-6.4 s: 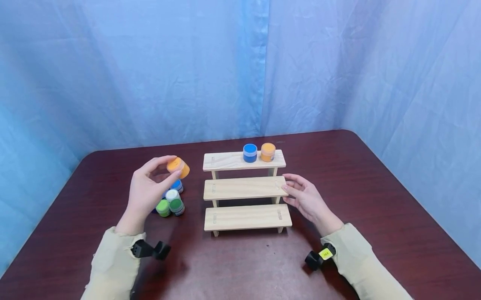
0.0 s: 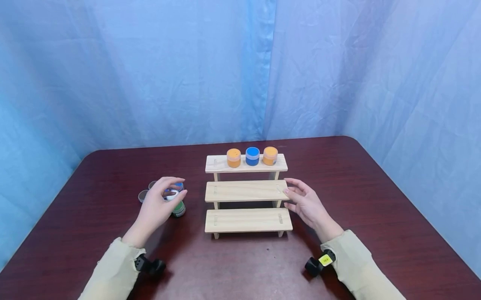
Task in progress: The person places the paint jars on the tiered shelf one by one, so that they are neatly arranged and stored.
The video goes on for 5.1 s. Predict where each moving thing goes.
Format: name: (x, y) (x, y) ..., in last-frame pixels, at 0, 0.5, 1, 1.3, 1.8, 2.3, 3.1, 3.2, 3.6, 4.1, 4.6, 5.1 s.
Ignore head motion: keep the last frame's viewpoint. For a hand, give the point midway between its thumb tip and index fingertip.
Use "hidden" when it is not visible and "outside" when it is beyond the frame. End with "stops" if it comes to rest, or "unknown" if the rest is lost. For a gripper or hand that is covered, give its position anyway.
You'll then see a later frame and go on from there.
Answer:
dark purple paint jar: (152, 202) (152, 202) (152, 202) (152, 202) (152, 202) (152, 202) (152, 202) (152, 203) (150, 208) (147, 211) (147, 212) (143, 212)
left hand: (191, 185) (172, 190) (160, 195) (158, 198) (159, 200) (160, 201) (161, 203) (161, 203) (159, 207) (157, 210) (156, 211) (152, 210)

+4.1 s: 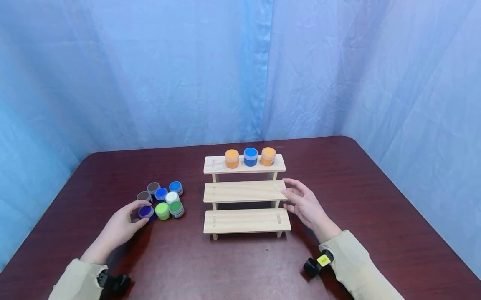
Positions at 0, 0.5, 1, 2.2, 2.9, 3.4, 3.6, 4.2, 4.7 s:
dark purple paint jar: (146, 212) (146, 213) (142, 214) (145, 198) (153, 188) (162, 182) (168, 179) (186, 167) (200, 164)
left hand: (156, 212) (155, 212) (151, 211) (154, 195) (162, 186) (171, 179) (175, 176) (192, 164) (206, 162)

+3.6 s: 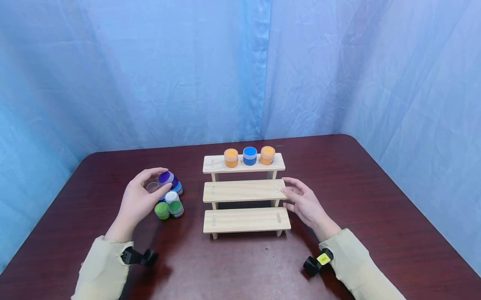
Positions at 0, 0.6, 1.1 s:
dark purple paint jar: (168, 179) (185, 166) (199, 164)
left hand: (175, 176) (191, 164) (205, 161)

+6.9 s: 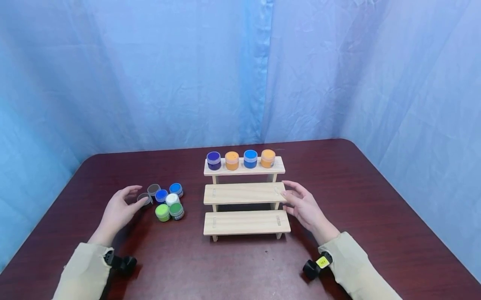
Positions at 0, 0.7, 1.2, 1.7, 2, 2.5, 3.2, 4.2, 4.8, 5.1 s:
brown paint jar: (144, 200) (144, 200) (145, 199) (145, 199) (144, 199) (143, 196) (140, 193) (159, 181) (175, 174) (184, 171)
left hand: (150, 191) (152, 196) (152, 198) (153, 198) (153, 197) (151, 194) (148, 188) (165, 177) (180, 170) (190, 168)

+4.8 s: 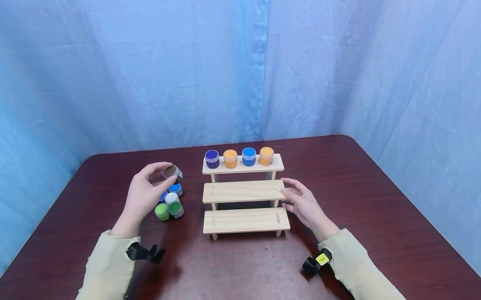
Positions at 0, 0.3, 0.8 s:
brown paint jar: (173, 173) (182, 170) (203, 169)
left hand: (179, 170) (189, 167) (210, 167)

